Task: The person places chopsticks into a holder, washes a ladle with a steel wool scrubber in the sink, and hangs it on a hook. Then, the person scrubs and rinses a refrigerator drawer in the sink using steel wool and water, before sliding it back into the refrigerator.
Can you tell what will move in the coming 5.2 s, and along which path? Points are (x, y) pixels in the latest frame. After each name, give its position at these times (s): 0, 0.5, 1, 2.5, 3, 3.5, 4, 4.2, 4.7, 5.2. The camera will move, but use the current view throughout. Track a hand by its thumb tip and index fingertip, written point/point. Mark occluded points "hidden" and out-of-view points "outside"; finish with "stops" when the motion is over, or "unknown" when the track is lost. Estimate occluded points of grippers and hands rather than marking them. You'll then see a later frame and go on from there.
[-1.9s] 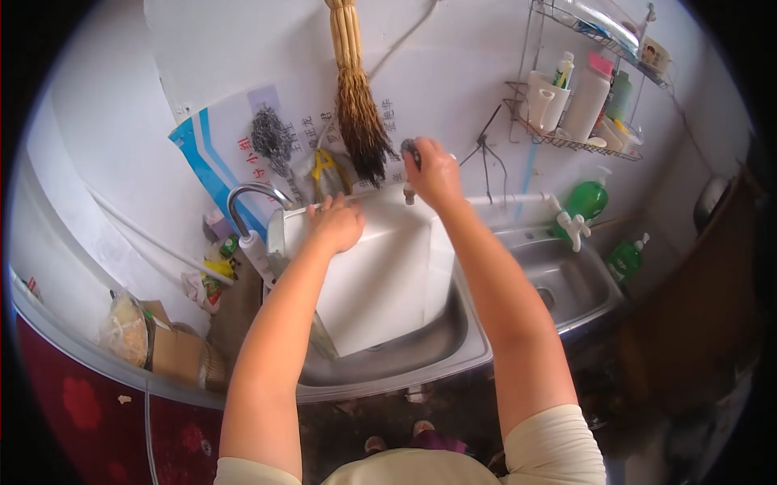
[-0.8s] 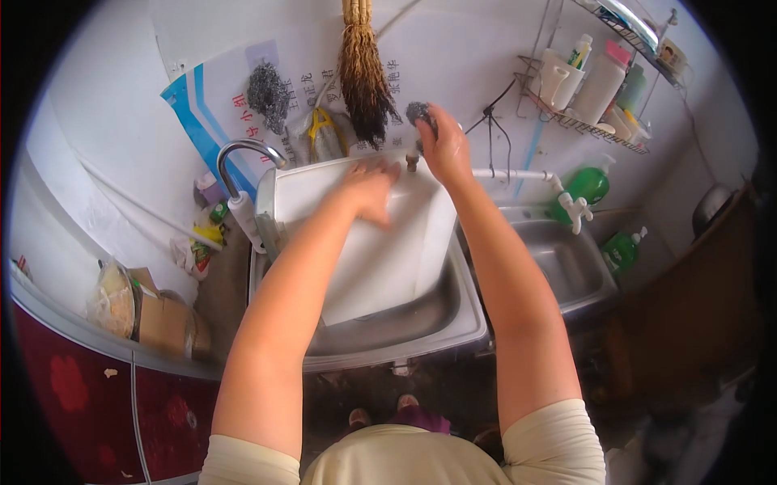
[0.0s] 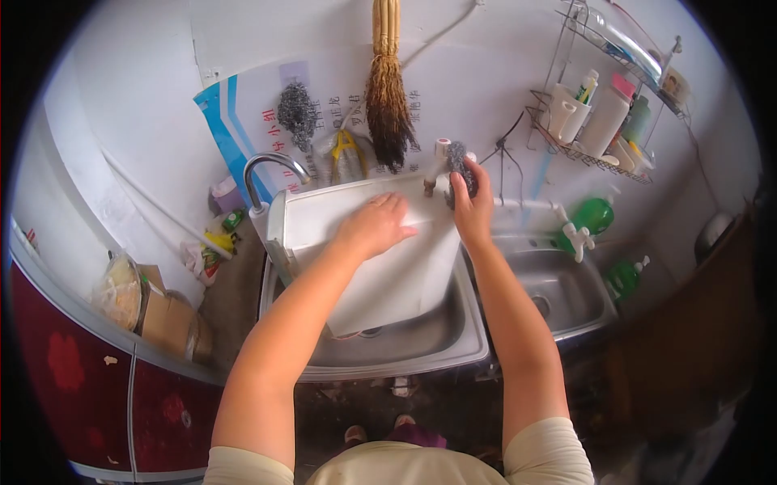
white plastic refrigerator drawer: (370, 257) (369, 257) (379, 260) (368, 264) (364, 262) (366, 264) (360, 273) stops
steel wool scrubber: (460, 170) (486, 239) (430, 319) hidden hidden hidden hidden hidden hidden hidden
left hand: (412, 231)/(401, 199) (421, 243)/(414, 207) (390, 260)/(410, 203) (294, 236)/(286, 217) (292, 231)/(282, 213) (290, 236)/(272, 213) (291, 262)/(272, 236) (276, 221)/(262, 221) (296, 228)/(267, 221) (281, 264)/(274, 240)
right hand: (456, 173)/(467, 161) (490, 248)/(500, 236) (423, 320)/(435, 306) (455, 205)/(463, 184) (409, 175)/(437, 140) (453, 195)/(458, 182) (455, 233)/(453, 232) (452, 230)/(450, 235) (458, 233)/(449, 243) (450, 233)/(439, 245)

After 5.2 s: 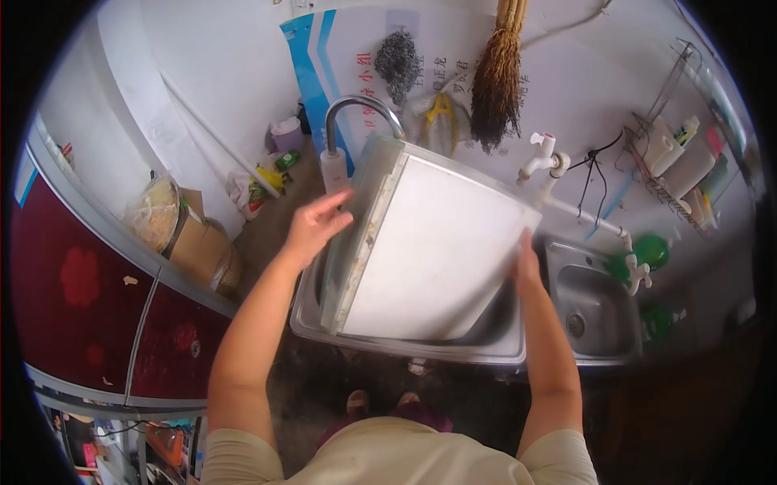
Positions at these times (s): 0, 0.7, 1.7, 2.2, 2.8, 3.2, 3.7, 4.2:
white plastic refrigerator drawer: (425, 242) (427, 245) (416, 262) (382, 265) (389, 327) (401, 359) (398, 341) (411, 340)
left hand: (352, 218)/(347, 190) (343, 246)/(340, 216) (294, 246)/(288, 209) (240, 256)/(240, 207) (333, 395)/(352, 393) (381, 433)/(394, 429) (367, 438)/(377, 432) (295, 366)/(303, 320)
right hand: (526, 229)/(509, 238) (503, 266)/(494, 276) (518, 241)/(514, 257) (514, 281)/(500, 286) (538, 356)/(499, 336) (548, 428)/(549, 382) (493, 399)/(509, 370) (506, 397)/(515, 364)

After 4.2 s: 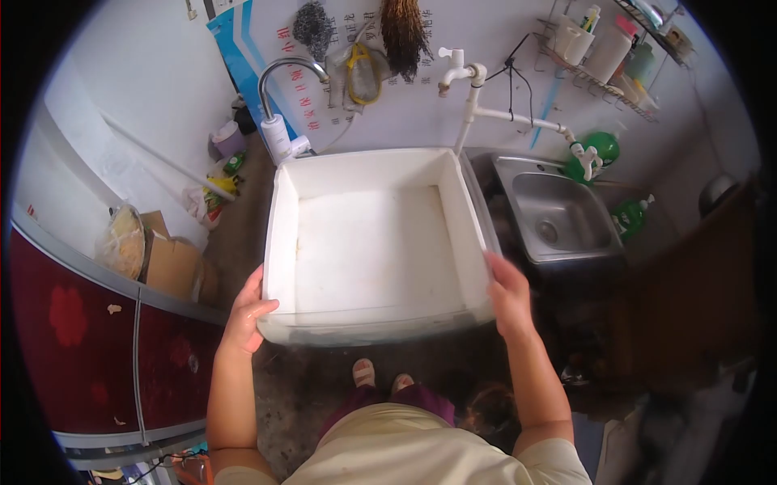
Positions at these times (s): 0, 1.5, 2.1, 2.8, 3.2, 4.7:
white plastic refrigerator drawer: (376, 246) (393, 228) (397, 231) (410, 225) (411, 205) (409, 200)
left hand: (274, 304)/(274, 263) (287, 259)/(292, 224) (293, 255)/(298, 222) (331, 232)/(339, 195) (352, 216)/(358, 171) (343, 220)/(341, 184)
right hand: (490, 285)/(487, 252) (433, 70)/(448, 44) (454, 52)/(460, 48) (434, 200)/(442, 197) (437, 192)/(464, 190) (365, 182)/(366, 171)

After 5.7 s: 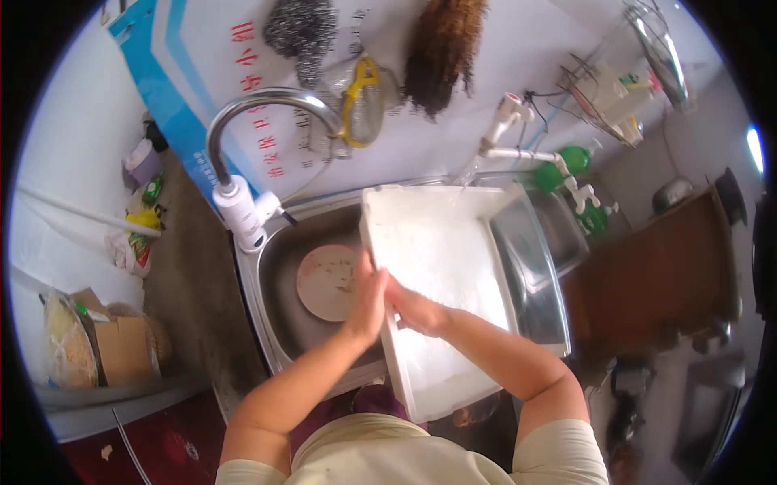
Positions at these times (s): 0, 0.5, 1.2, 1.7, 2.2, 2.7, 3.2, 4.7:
white plastic refrigerator drawer: (459, 293) (485, 295) (493, 289) (489, 281) (479, 282) (478, 282) (480, 284) (486, 287)
left hand: (382, 268)/(377, 244) (373, 232)/(381, 224) (412, 270)/(425, 222) (403, 263)/(421, 220) (388, 268)/(402, 226) (389, 267)/(402, 225) (390, 268)/(400, 227) (394, 268)/(398, 232)
right hand: (383, 274)/(373, 264) (433, 374)/(425, 327) (448, 240)/(447, 222) (450, 229)/(448, 216) (435, 239)/(431, 231) (432, 242)/(441, 229) (426, 251)/(440, 227) (395, 306)/(385, 295)

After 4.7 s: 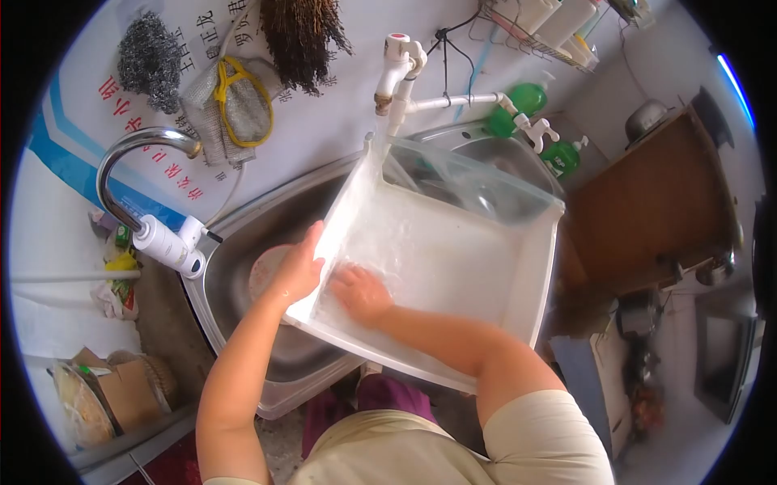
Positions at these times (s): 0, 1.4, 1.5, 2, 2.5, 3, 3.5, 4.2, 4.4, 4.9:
white plastic refrigerator drawer: (431, 261) (433, 260) (434, 261) (427, 258) (424, 256) (426, 256) (425, 255) (423, 263) (419, 259) (423, 245)
left hand: (323, 261)/(318, 221) (322, 260)/(315, 232) (324, 262)/(312, 241) (328, 261)/(311, 251) (324, 259)/(309, 255) (323, 245)/(312, 253) (319, 238)/(320, 243) (315, 268)/(327, 246) (312, 260)/(320, 250) (320, 252)/(330, 244)
right hand: (342, 298)/(330, 289) (348, 331)/(338, 328) (351, 326)/(342, 321) (422, 231)/(439, 207) (362, 216)/(372, 193) (332, 302)/(334, 268) (319, 252)/(326, 237) (333, 282)/(331, 253) (312, 287)/(301, 254) (328, 226)/(356, 188)

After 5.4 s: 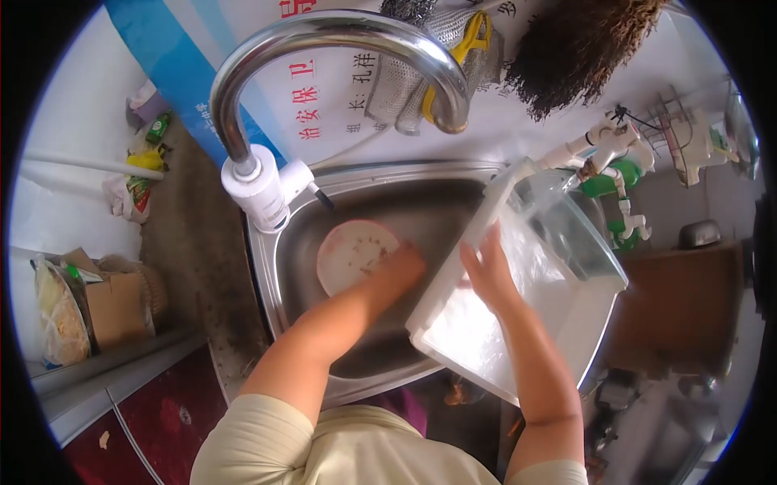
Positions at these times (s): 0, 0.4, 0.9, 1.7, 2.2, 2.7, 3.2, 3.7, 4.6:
white plastic refrigerator drawer: (520, 285) (523, 283) (551, 284) (563, 293) (569, 292) (590, 319) (563, 301) (559, 296) (556, 296)
steel wool scrubber: hidden hidden (465, 269) (425, 262) (498, 223) (579, 262) (520, 260) (519, 232) (500, 255)
left hand: (412, 270)/(413, 267) (410, 252)/(409, 252) (433, 278)/(430, 275) (420, 273)/(417, 271) (484, 237)/(490, 234) (585, 248)/(589, 227) (508, 294)/(511, 242) (500, 295)/(505, 243) (498, 286)/(509, 239)
right hand: (465, 246)/(498, 219) (491, 259)/(512, 224) (520, 276)/(540, 237) (514, 276)/(540, 242) (510, 274)/(537, 244) (591, 251)/(582, 226) (518, 256)/(529, 237) (508, 234)/(508, 225) (489, 260)/(487, 249)

